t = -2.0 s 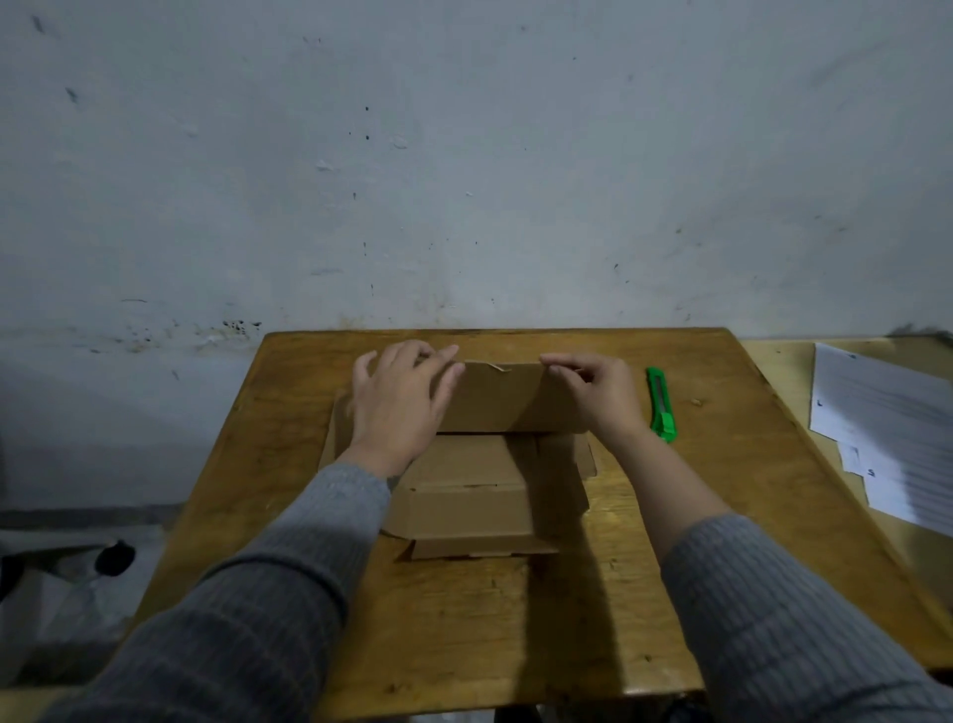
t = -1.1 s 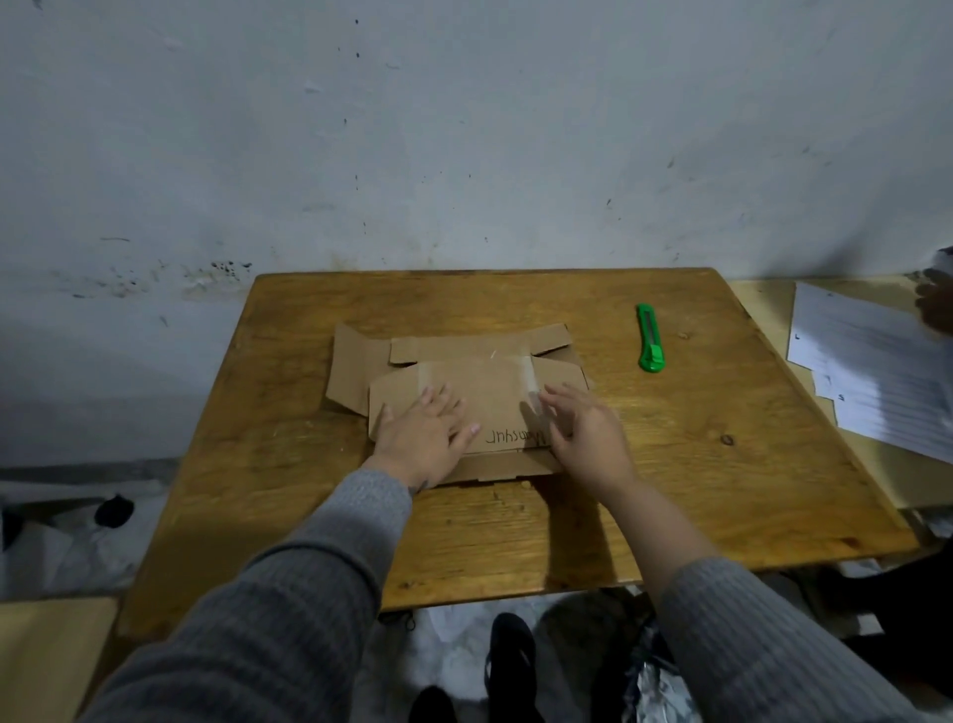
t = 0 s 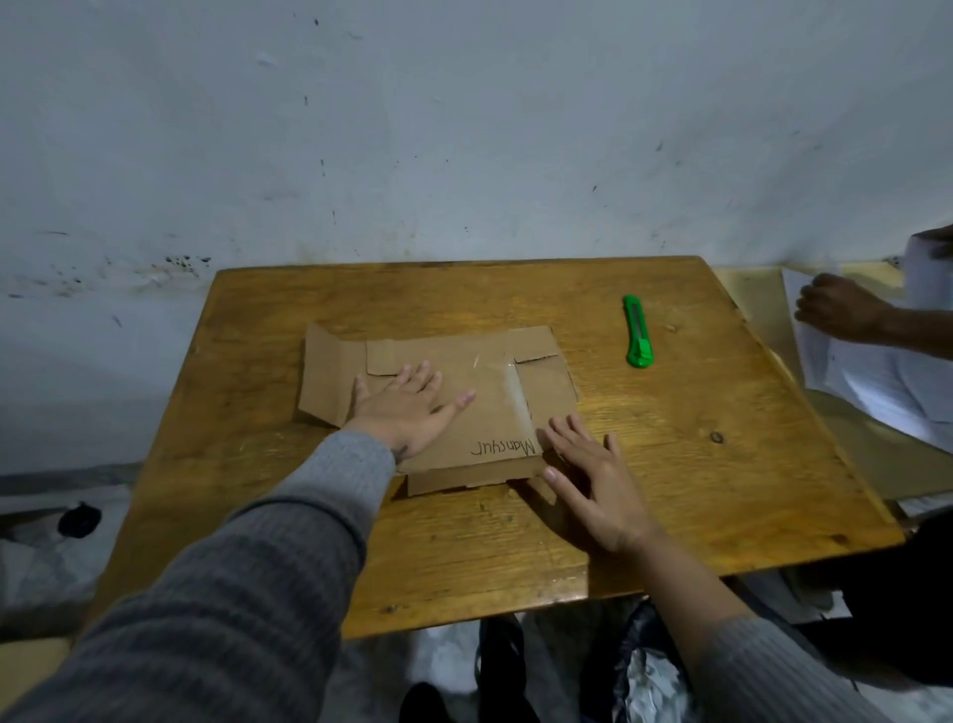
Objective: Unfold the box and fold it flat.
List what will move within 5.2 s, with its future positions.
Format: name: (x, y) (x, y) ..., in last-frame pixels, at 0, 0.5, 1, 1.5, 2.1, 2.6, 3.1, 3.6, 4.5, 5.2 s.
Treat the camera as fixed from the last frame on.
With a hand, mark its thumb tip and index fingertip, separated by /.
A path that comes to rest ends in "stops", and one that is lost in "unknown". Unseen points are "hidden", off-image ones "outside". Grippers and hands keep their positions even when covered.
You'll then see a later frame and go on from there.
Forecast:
brown cardboard box: (451, 405) (452, 394) (455, 384) (464, 353) (445, 369) (436, 375) (384, 389) (395, 388) (426, 379) (428, 384)
left hand: (472, 395)/(441, 369) (482, 396)/(440, 370) (468, 397)/(450, 355) (486, 361)/(467, 327) (477, 376)/(463, 341) (445, 405)/(430, 361) (284, 397)/(263, 385) (300, 391)/(297, 377) (417, 394)/(414, 378) (455, 410)/(416, 370)
right hand: (546, 467)/(545, 421) (521, 404)/(528, 392) (560, 386)/(586, 371) (542, 361)/(548, 328) (527, 391)/(522, 347) (507, 402)/(501, 368) (460, 424)/(458, 386) (459, 423)/(457, 384) (458, 423)/(459, 382) (450, 422)/(449, 352)

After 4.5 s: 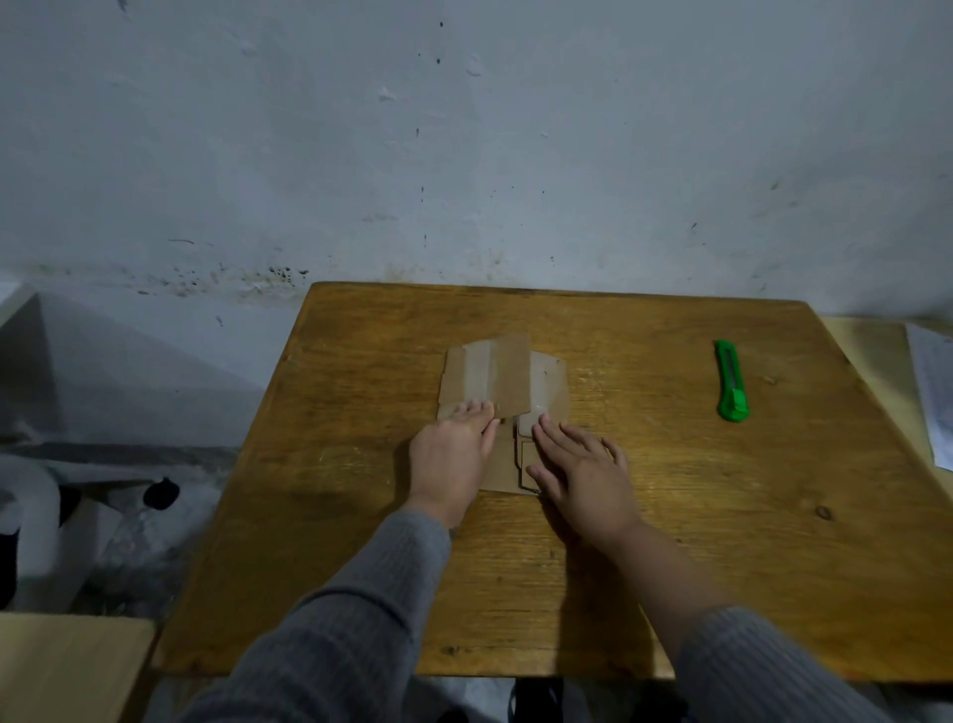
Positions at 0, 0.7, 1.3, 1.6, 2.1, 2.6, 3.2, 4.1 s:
brown cardboard box: (503, 411) (504, 416) (504, 419) (504, 417) (504, 418) (502, 420) (501, 416) (761, 536)
left hand: (492, 425)/(491, 408) (530, 447)/(492, 400) (495, 418)/(491, 404) (496, 395)/(484, 354) (502, 401)/(486, 361) (494, 398)/(486, 360) (490, 397)/(455, 361) (752, 518)/(690, 428)
right hand: (533, 461)/(535, 418) (524, 459)/(529, 386) (521, 452)/(521, 392) (528, 436)/(523, 389) (519, 390)/(520, 360) (513, 398)/(522, 362) (516, 396)/(532, 362) (796, 515)/(824, 454)

